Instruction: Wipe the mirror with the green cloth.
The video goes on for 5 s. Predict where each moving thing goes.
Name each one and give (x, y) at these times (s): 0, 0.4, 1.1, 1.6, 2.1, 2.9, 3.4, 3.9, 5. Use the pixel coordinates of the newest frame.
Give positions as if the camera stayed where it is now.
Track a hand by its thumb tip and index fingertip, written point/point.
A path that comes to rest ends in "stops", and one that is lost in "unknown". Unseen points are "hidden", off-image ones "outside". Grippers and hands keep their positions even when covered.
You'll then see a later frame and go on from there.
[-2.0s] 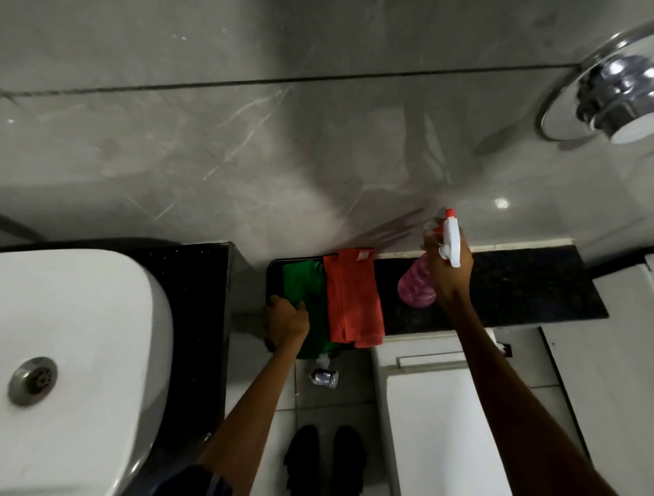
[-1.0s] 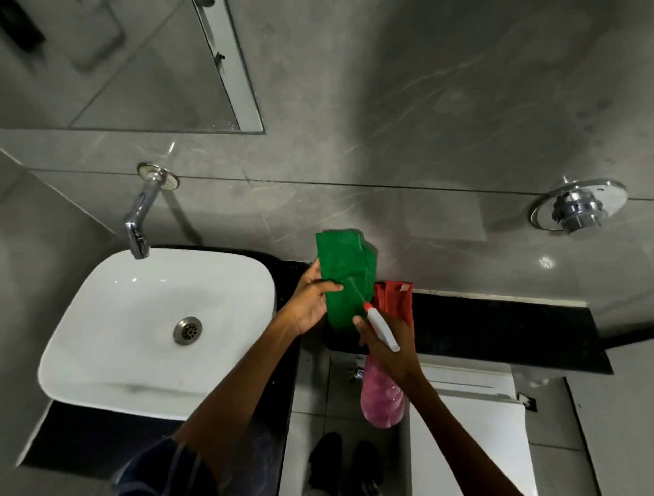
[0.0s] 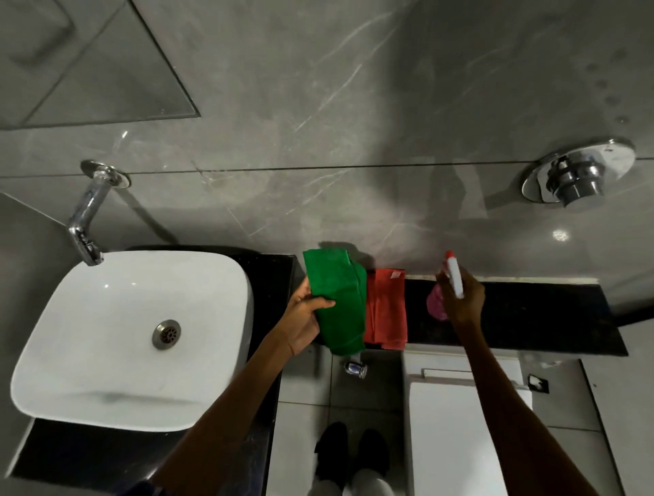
green cloth: (338, 299) (332, 310) outside outside outside hidden hidden hidden (85, 161)
left hand: (335, 309)/(336, 274) (328, 317)/(327, 279) outside outside outside outside outside outside (29, 182)/(32, 153)
right hand: (438, 278)/(446, 268) (446, 297)/(473, 281) outside unknown

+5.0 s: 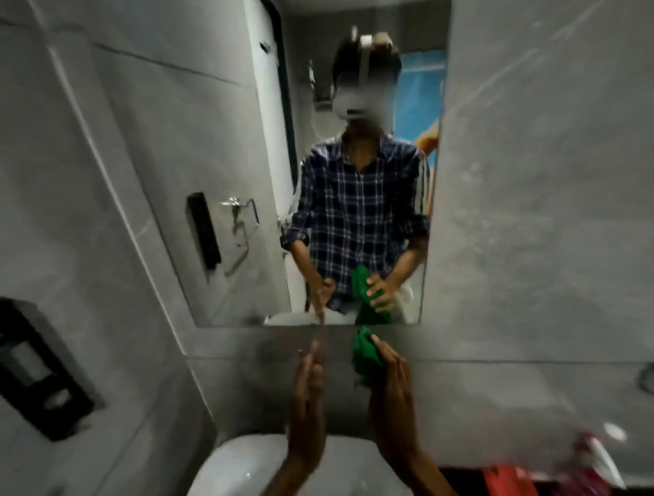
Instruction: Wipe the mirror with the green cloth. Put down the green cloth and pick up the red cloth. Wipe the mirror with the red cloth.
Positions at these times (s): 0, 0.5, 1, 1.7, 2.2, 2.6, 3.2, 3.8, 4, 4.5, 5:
green cloth: (367, 356) (446, 449) outside hidden hidden hidden hidden hidden hidden hidden hidden
red cloth: (509, 482) (509, 482) (509, 482) (509, 495) (360, 297) (362, 197) (274, 166) (261, 106) (277, 206) (277, 53) outside

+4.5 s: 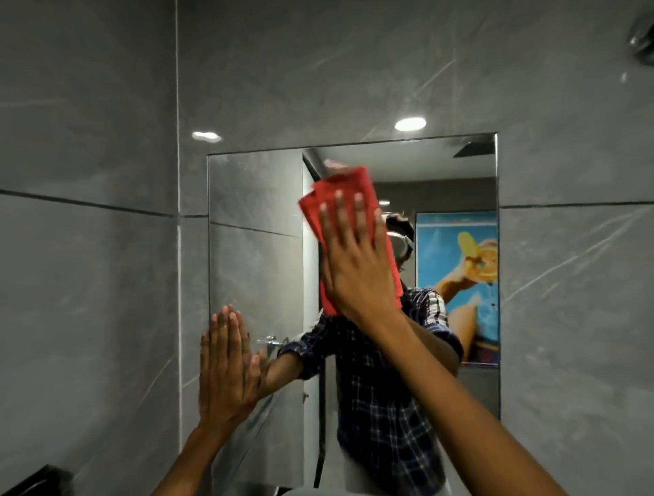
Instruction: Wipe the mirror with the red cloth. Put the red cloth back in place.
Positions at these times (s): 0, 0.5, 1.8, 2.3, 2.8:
red cloth: (349, 240) (401, 184) (345, 440) outside outside
left hand: (252, 351)/(234, 316) (254, 350)/(234, 314) (242, 378)/(210, 345) unknown
right hand: (326, 252)/(330, 205) (378, 177)/(415, 142) (338, 469)/(306, 438) outside outside

